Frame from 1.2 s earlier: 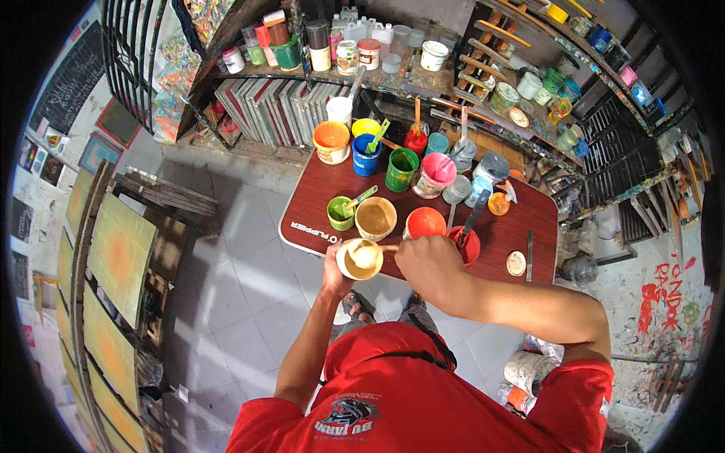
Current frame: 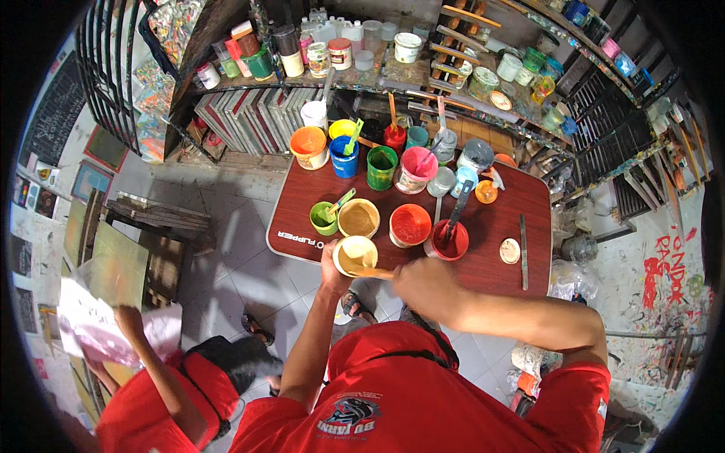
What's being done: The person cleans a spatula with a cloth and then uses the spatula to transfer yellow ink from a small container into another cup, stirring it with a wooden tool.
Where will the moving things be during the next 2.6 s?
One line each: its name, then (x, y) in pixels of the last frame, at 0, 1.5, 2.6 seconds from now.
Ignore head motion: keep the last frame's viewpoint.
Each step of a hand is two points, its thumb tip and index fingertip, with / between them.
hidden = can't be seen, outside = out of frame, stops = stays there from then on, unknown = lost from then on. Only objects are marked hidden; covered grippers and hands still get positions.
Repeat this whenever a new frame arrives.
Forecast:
small yellow ink container: (356, 257) (448, 287) (564, 273)
wooden-handled spatula: (372, 272) (495, 310) (570, 272)
left hand: (334, 240)/(359, 236) (452, 291)/(458, 277) (562, 263)/(570, 266)
right hand: (407, 278)/(411, 275) (499, 327)/(513, 305) (633, 322)/(621, 317)

